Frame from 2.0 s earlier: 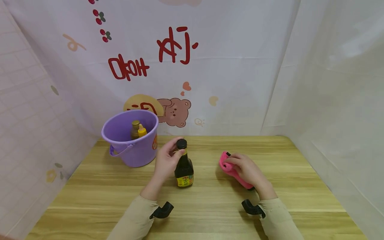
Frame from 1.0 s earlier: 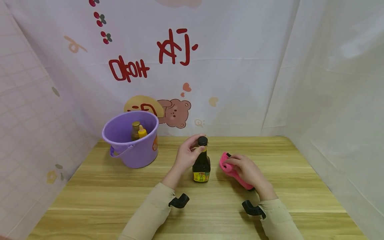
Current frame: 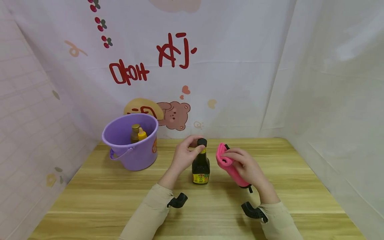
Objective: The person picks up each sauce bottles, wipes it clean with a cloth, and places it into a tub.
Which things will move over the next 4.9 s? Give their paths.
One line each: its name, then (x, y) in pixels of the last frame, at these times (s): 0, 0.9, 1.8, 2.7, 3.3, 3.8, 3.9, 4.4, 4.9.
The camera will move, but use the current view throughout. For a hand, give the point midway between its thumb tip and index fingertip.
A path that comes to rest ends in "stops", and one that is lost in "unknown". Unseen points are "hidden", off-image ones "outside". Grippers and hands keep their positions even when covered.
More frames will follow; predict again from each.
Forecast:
pink cloth: (229, 165) (218, 163) (221, 172) (218, 179) (222, 159) (218, 161) (218, 162) (218, 169) (221, 172)
right hand: (229, 159) (217, 155) (218, 167) (214, 181) (221, 153) (216, 154) (216, 155) (216, 163) (218, 167)

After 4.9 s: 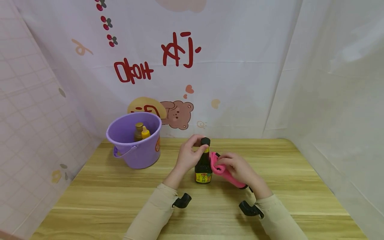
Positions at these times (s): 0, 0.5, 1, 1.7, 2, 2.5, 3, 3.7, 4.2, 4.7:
pink cloth: (224, 172) (225, 176) (221, 179) (223, 175) (228, 170) (231, 167) (231, 166) (223, 155) (218, 161) (220, 168)
right hand: (221, 166) (222, 171) (218, 181) (221, 175) (227, 166) (232, 162) (231, 161) (220, 148) (214, 154) (216, 162)

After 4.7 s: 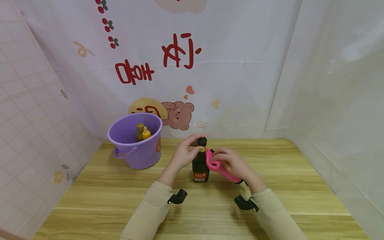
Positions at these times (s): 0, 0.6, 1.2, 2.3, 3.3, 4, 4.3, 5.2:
pink cloth: (220, 168) (223, 174) (219, 179) (219, 157) (220, 168) (222, 172) (222, 176) (217, 178)
right hand: (217, 162) (220, 168) (214, 178) (216, 150) (217, 163) (219, 166) (217, 172) (215, 177)

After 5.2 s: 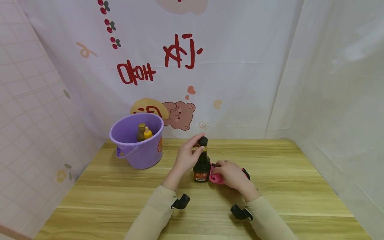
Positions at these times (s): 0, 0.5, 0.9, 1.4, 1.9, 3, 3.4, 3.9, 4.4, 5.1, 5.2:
pink cloth: (218, 178) (224, 169) (230, 162) (230, 160) (229, 158) (219, 158) (220, 164) (222, 168) (220, 176) (225, 155) (224, 153)
right hand: (216, 177) (223, 169) (230, 158) (231, 155) (229, 153) (217, 151) (217, 157) (220, 162) (217, 172) (224, 149) (223, 147)

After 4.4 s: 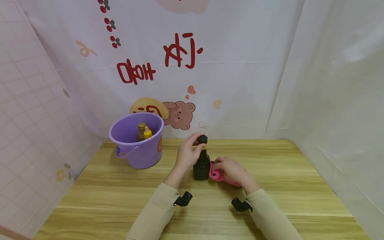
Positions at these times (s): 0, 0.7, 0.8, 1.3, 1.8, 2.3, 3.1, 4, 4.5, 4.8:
pink cloth: (220, 176) (225, 155) (224, 153) (219, 155) (219, 163) (221, 167) (220, 174) (225, 162) (224, 153) (221, 150)
right hand: (217, 172) (224, 149) (224, 147) (217, 148) (217, 157) (219, 162) (216, 174) (224, 160) (224, 148) (221, 145)

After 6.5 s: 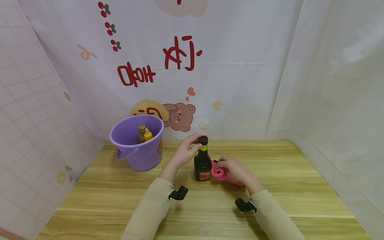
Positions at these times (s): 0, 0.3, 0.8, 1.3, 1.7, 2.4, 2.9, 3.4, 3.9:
pink cloth: (223, 175) (226, 166) (222, 152) (219, 158) (221, 165) (222, 175) (222, 173) (232, 162) (233, 162)
right hand: (220, 171) (224, 162) (221, 147) (218, 151) (219, 160) (216, 174) (220, 173) (233, 157) (234, 159)

